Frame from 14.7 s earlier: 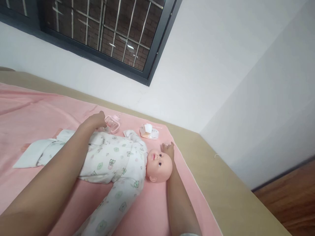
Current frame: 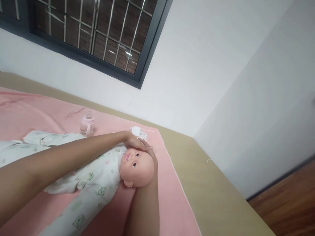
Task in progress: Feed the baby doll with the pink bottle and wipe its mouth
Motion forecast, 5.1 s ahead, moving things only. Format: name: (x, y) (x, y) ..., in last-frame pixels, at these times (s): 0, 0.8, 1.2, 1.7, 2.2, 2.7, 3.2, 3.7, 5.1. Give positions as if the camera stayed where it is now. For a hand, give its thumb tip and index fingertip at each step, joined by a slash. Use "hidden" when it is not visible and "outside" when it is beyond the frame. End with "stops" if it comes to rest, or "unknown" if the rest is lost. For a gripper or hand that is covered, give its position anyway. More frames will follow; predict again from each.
white folded wipe: (136, 131) (136, 131) (136, 131) (136, 131) (132, 132) (117, 141) (121, 160) (123, 162) (127, 158)

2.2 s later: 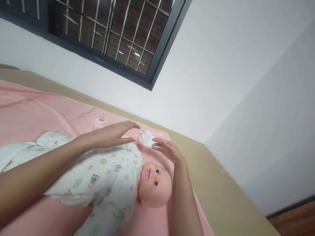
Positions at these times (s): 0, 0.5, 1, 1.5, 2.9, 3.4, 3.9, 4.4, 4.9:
white folded wipe: (146, 138) (134, 151) (137, 172) (139, 175) (142, 169) (144, 172) (144, 177) (144, 175) (143, 171)
left hand: (136, 140)/(138, 130) (146, 152)/(144, 144) (143, 168)/(144, 173) (141, 172)/(143, 177) (145, 162)/(145, 169) (145, 166)/(149, 172) (145, 169)/(149, 176) (144, 167)/(149, 174) (140, 163)/(149, 169)
right hand: (162, 142)/(155, 141) (167, 157)/(149, 150) (159, 149)/(150, 152) (156, 151)/(150, 152) (156, 151)/(151, 150) stops

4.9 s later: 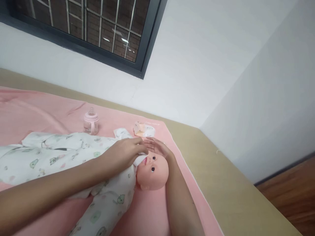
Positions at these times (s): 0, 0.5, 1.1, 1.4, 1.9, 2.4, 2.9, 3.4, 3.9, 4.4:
white folded wipe: (140, 159) (136, 162) (138, 158) (138, 156) (139, 156) (143, 158) (143, 159) (143, 158) (142, 154) (128, 141)
left hand: (136, 152)/(145, 157) (136, 159)/(142, 165) (136, 156)/(141, 161) (137, 154)/(141, 160) (138, 152)/(143, 158) (139, 155)/(148, 160) (140, 157)/(148, 163) (139, 155)/(147, 159) (140, 151)/(148, 155) (135, 134)/(139, 130)

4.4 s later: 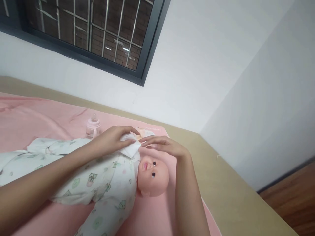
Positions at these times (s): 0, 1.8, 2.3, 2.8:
white folded wipe: (131, 147) (131, 132) stops
left hand: (136, 140)/(140, 136) (92, 120)/(90, 112) unknown
right hand: (151, 147)/(143, 147) (160, 139)/(159, 137) (158, 149)/(164, 140) (161, 148)/(169, 140)

